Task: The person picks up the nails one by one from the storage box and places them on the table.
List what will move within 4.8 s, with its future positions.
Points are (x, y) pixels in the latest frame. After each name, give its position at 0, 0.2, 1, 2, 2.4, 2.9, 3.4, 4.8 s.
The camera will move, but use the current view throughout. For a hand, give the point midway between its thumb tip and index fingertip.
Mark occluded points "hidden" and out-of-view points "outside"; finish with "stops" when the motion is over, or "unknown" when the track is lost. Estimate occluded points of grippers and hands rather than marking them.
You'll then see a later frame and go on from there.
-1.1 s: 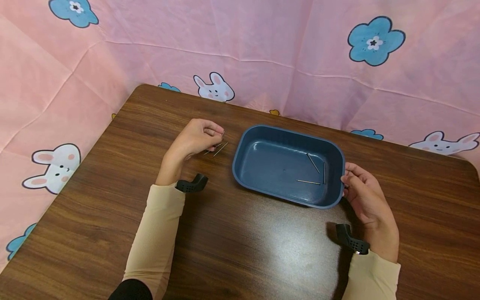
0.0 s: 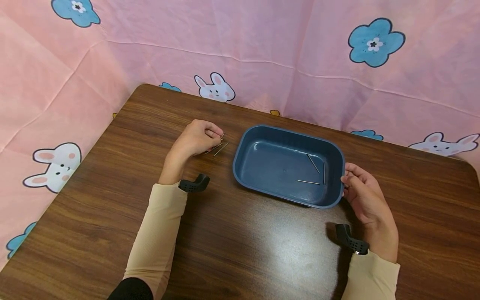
left hand: (213, 139) (213, 139) (214, 141) (214, 141) (216, 140) (217, 137) (220, 132) (235, 139)

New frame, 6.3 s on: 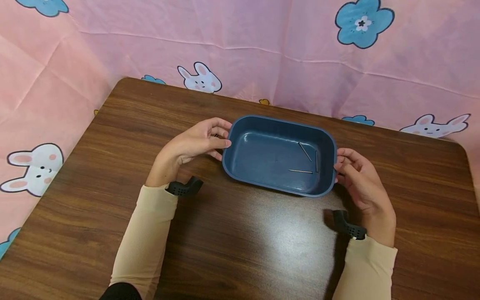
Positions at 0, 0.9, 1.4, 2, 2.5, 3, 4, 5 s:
right hand: (329, 159) (345, 150) (363, 144) (328, 140) (295, 142) (285, 147) (282, 153) (282, 163)

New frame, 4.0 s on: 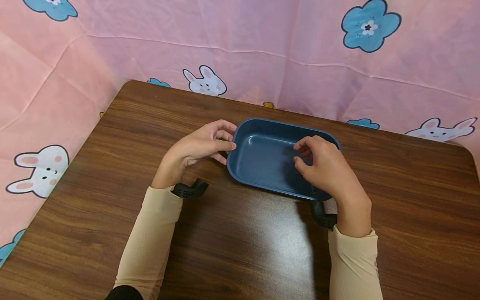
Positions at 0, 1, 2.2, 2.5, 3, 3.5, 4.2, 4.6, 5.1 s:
right hand: (287, 155) (286, 166) (292, 176) (292, 174) (292, 174) (291, 174) (292, 173) (291, 172) (293, 169)

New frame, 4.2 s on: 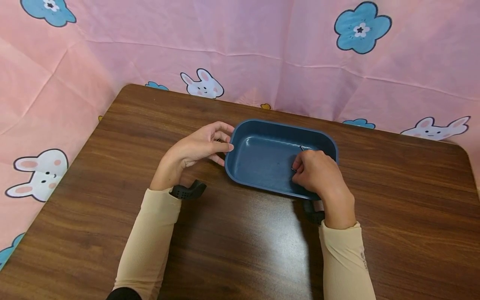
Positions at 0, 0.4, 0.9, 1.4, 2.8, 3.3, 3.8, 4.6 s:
thin metal nail: hidden hidden hidden hidden (300, 164) (302, 163) (304, 161) (310, 161)
right hand: (289, 174) (288, 173) (289, 169) (291, 166) (293, 169) (294, 166) (295, 164) (301, 164)

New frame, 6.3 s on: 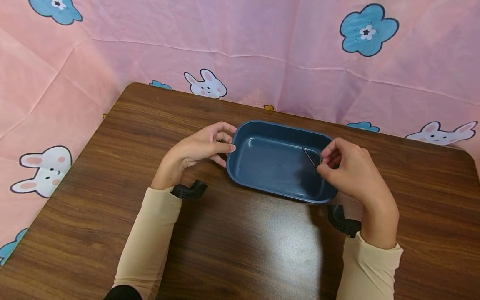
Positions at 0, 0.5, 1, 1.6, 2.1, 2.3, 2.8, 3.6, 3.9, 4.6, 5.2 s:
thin metal nail: (322, 160) (325, 158) (328, 157) (332, 156) (336, 156) (340, 156) (341, 158) (345, 161) (346, 162) (349, 163) (351, 165)
right hand: (314, 163) (318, 161) (320, 161) (325, 162) (329, 161) (332, 161) (333, 163) (338, 167) (339, 167) (341, 169) (343, 169)

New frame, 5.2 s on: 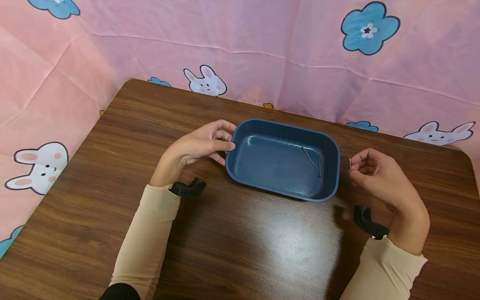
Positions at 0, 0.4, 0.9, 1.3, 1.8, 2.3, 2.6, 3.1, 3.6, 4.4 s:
thin metal nail: (350, 164) (350, 166) (350, 167) (350, 168) (348, 169) (348, 171) (347, 172) stops

